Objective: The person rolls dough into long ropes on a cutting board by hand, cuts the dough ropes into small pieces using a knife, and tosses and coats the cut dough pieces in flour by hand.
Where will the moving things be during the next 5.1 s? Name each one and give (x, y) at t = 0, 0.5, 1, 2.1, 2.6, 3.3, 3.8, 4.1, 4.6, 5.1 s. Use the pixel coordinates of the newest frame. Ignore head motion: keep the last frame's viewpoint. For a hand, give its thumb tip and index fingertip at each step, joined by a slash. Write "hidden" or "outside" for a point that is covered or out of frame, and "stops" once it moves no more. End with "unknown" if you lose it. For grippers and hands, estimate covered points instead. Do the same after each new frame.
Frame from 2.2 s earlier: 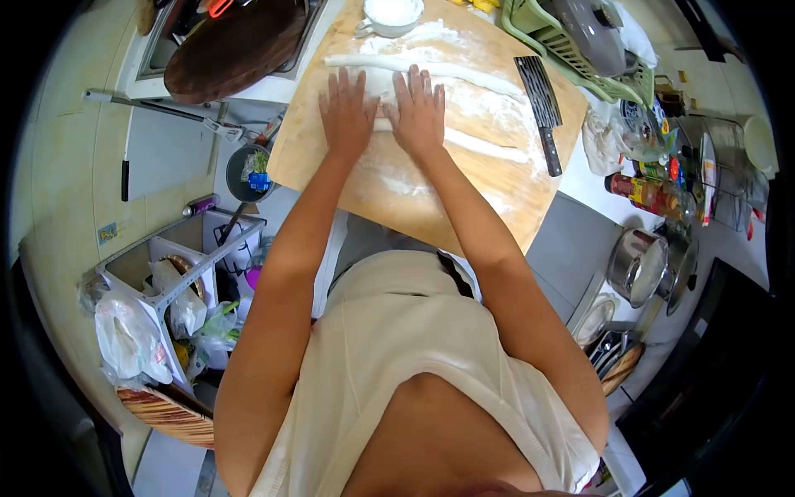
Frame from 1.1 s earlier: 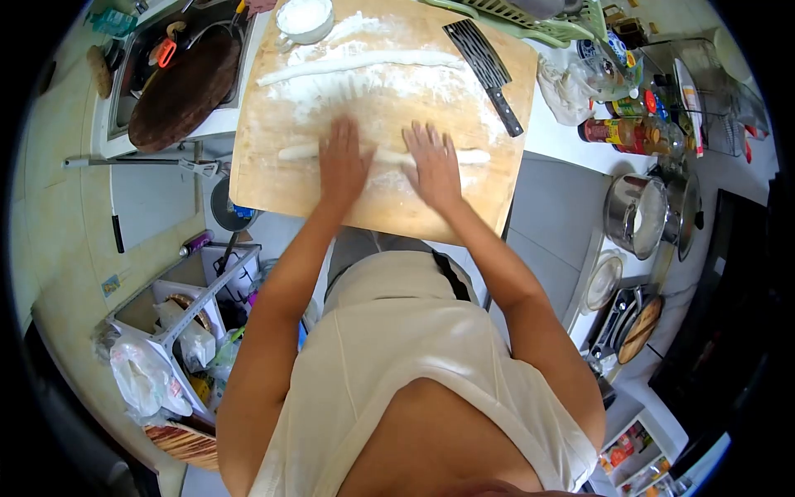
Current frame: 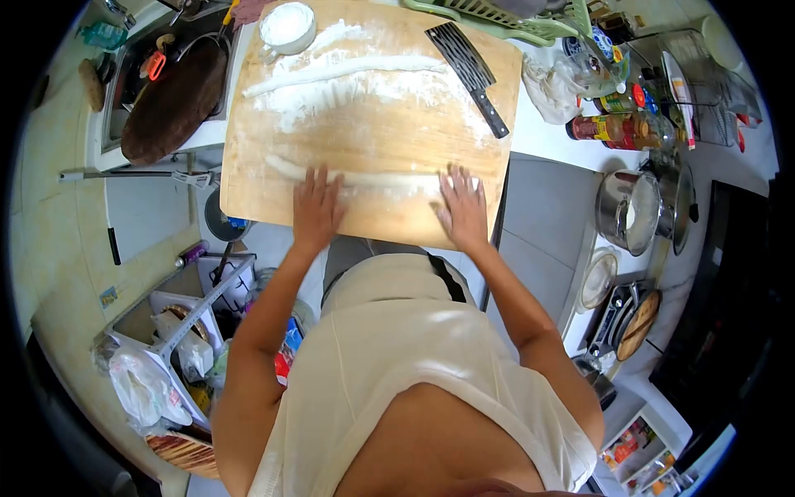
long white dough rope: (375, 180) (377, 138) (386, 141) (370, 132) (351, 135) (355, 157) (369, 122) (358, 178) (370, 150) (374, 129)
left hand: (342, 203)/(338, 175) (343, 153)/(340, 124) (382, 147)/(376, 114) (264, 157)/(261, 159) (340, 140)/(338, 108) (315, 182)/(322, 153) (316, 130)/(321, 104) (301, 184)/(302, 154) (363, 167)/(369, 134) (349, 132)/(351, 100)
right hand: (436, 204)/(442, 173) (431, 155)/(436, 124) (429, 109)/(444, 81) (441, 153)/(444, 128) (351, 144)/(362, 112) (388, 183)/(398, 151) (423, 124)/(434, 96) (418, 192)/(424, 161) (377, 171)/(386, 139) (417, 128)/(429, 101)

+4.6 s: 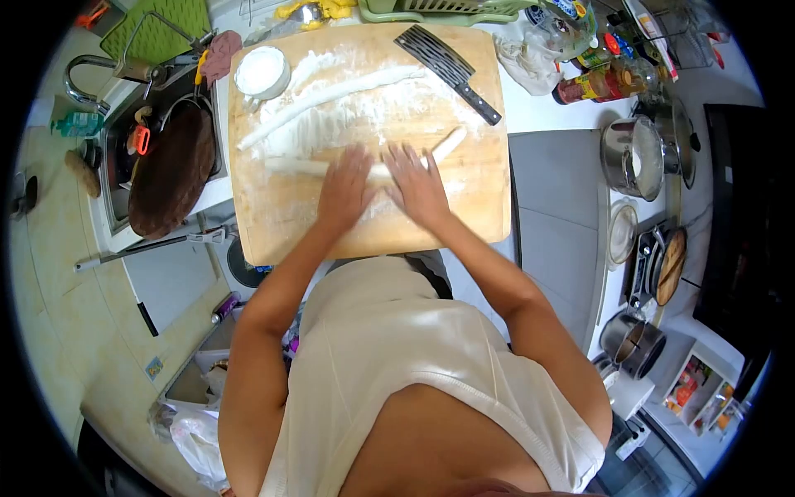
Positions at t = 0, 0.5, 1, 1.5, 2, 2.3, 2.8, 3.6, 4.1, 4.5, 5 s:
long white dough rope: (375, 170) (373, 149) (369, 146) (366, 167) (363, 181) (355, 154) (370, 184) (362, 158) (375, 181) (374, 194) (367, 149)
left hand: (373, 188)/(370, 155) (350, 158)/(343, 127) (332, 146)/(325, 118) (316, 189)/(302, 160) (311, 227)/(296, 201) (287, 159)/(267, 143) (307, 206)/(292, 182) (327, 143)/(307, 118) (346, 175)/(336, 148) (333, 223)/(330, 195) (316, 185)/(313, 156)
right hand: (387, 188)/(387, 156) (413, 138)/(417, 108) (432, 134)/(433, 105) (439, 161)/(443, 130) (327, 221)/(320, 188) (308, 147)/(312, 114) (322, 195)/(317, 164) (338, 125)/(347, 95) (413, 165)/(416, 134) (436, 201)/(438, 168) (433, 157)/(433, 126)

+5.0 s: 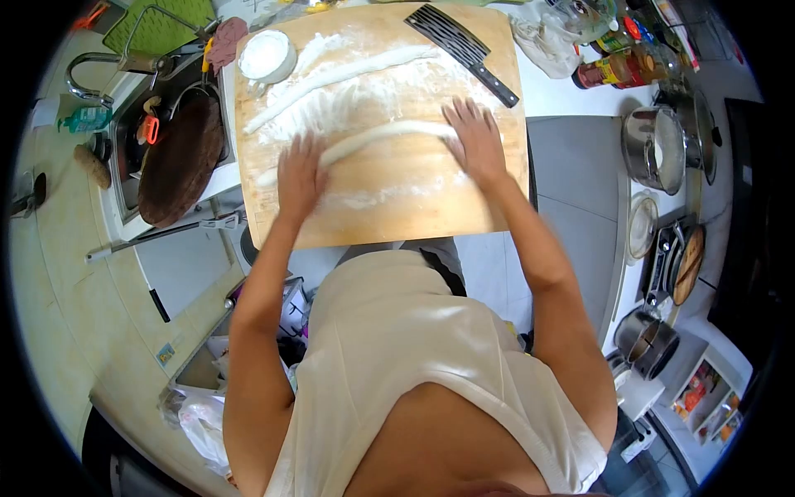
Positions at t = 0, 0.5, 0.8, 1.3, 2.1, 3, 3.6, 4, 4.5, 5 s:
long white dough rope: (379, 132) (376, 144) (373, 153) (373, 146) (361, 147) (361, 147) (361, 147) (376, 146) (377, 150) (382, 125)
left hand: (324, 169)/(321, 140) (295, 140)/(289, 118) (300, 212)/(289, 186) (291, 141)/(280, 123) (262, 154)/(251, 141) (258, 212)/(248, 201) (296, 191)/(285, 173) (367, 175)/(362, 144) (361, 175)/(359, 144) (347, 137)/(345, 106)
right hand: (447, 140)/(446, 108) (446, 113)/(446, 84) (453, 196)/(454, 164) (440, 112)/(439, 83) (316, 57)/(299, 44) (411, 97)/(375, 91) (353, 139)/(322, 127) (407, 166)/(391, 130) (405, 173)/(401, 138) (422, 110)/(427, 81)

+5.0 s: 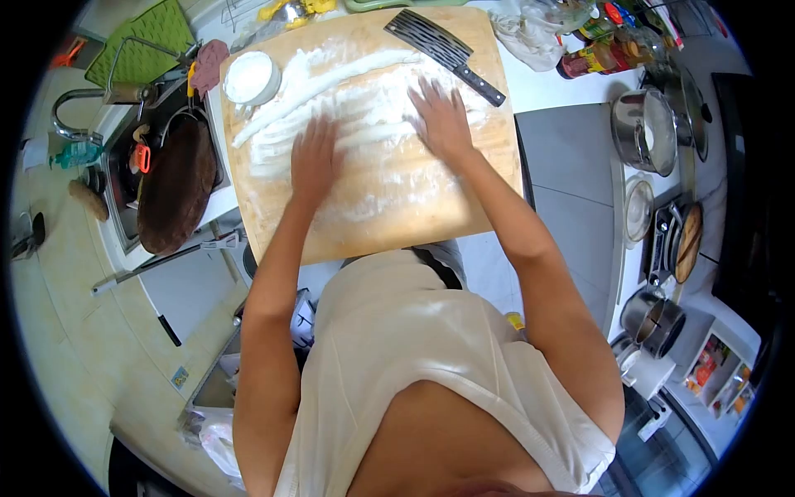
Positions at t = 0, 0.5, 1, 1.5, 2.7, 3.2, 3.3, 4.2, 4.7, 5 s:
long white dough rope: (371, 135) (375, 130) (375, 161) (365, 170) (376, 146) (377, 131) (375, 141) (372, 182) (379, 165) (371, 154)
left hand: (338, 152)/(333, 121) (330, 138)/(324, 109) (322, 176)/(309, 148) (327, 221)/(316, 191) (360, 157)/(353, 128) (355, 120)/(352, 94) (352, 152)/(349, 124) (336, 209)/(333, 182) (327, 207)/(321, 178) (327, 146)/(318, 121)
right hand: (410, 118)/(412, 89) (423, 109)/(420, 79) (439, 139)/(436, 107) (347, 209)/(333, 177) (403, 158)/(401, 125) (398, 104)/(402, 74) (406, 137)/(405, 104) (414, 196)/(405, 164) (437, 192)/(433, 158) (438, 109)/(439, 79)

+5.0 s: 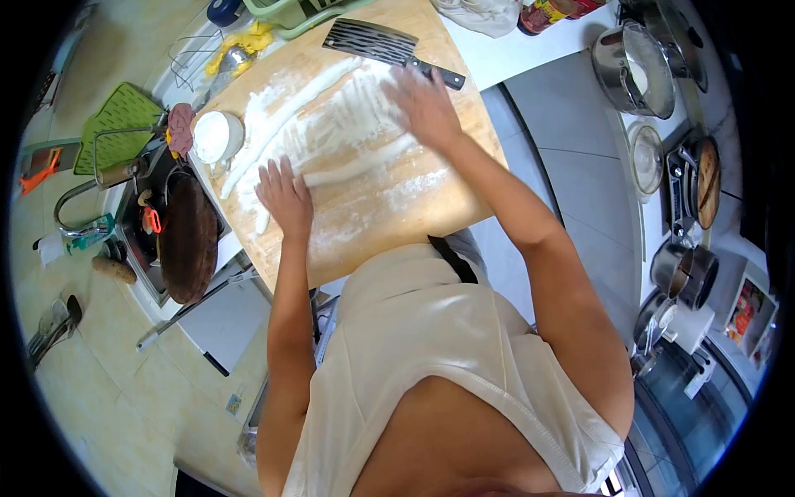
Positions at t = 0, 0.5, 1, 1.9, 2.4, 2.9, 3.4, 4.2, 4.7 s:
long white dough rope: (350, 169) (337, 155) (355, 159) (347, 159) (334, 164) (327, 166) (325, 168) (311, 174) (305, 178)
cleaver with black handle: (386, 47) (395, 48) (437, 118) (424, 113) (414, 123) (409, 106) (404, 132) (386, 132) (373, 146)
left hand: (300, 178)/(285, 158) (395, 159)/(388, 127) (423, 147)/(421, 118) (415, 138)/(416, 124) (407, 127)/(404, 119) (401, 136)/(396, 122) (401, 146)/(400, 138) (383, 137)/(377, 129) (374, 155)/(369, 147)
right hand: (394, 113)/(385, 83) (421, 73)/(414, 56) (461, 165)/(468, 147) (450, 154)/(458, 149) (445, 173)/(451, 167) (434, 153)/(442, 148) (430, 178)/(437, 170) (417, 178)/(424, 171) (412, 194)/(414, 187)

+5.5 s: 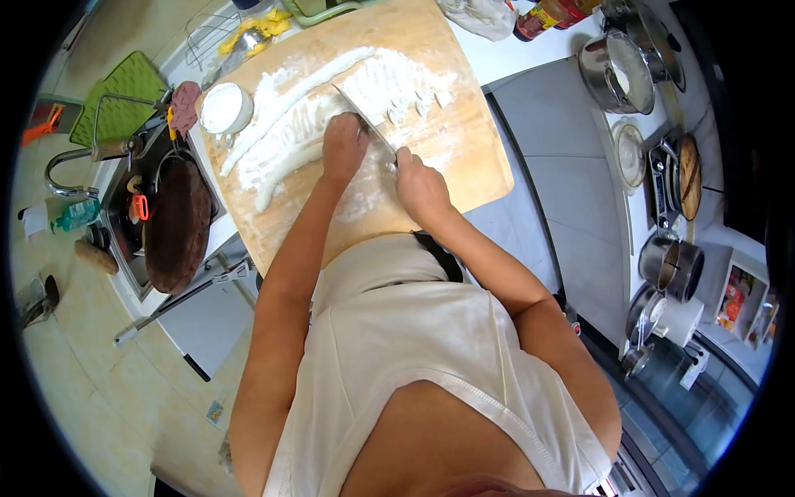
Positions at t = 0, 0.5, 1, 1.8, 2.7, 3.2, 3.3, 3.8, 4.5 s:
long white dough rope: (304, 154) (300, 156) (299, 157) (292, 160) (292, 164) (314, 157) stops
cleaver with black handle: (370, 124) (372, 100) (360, 134) (341, 124) (377, 101) (368, 130) (368, 129) (359, 101) (352, 132)
left hand: (363, 131)/(361, 123) (354, 137)/(350, 125) (357, 150)/(357, 140) (341, 138)/(335, 129) (338, 150)/(339, 138) (355, 128)/(351, 124) (356, 127)/(351, 123) (349, 137)/(342, 128) (351, 148)/(349, 141)
right hand: (402, 169)/(407, 162) (397, 144)/(402, 139) (391, 174)/(395, 170) (371, 159)/(377, 154) (394, 143)/(404, 139) (402, 168)/(409, 164) (403, 167)/(408, 163) (390, 143)/(396, 138) (389, 167)/(392, 162)

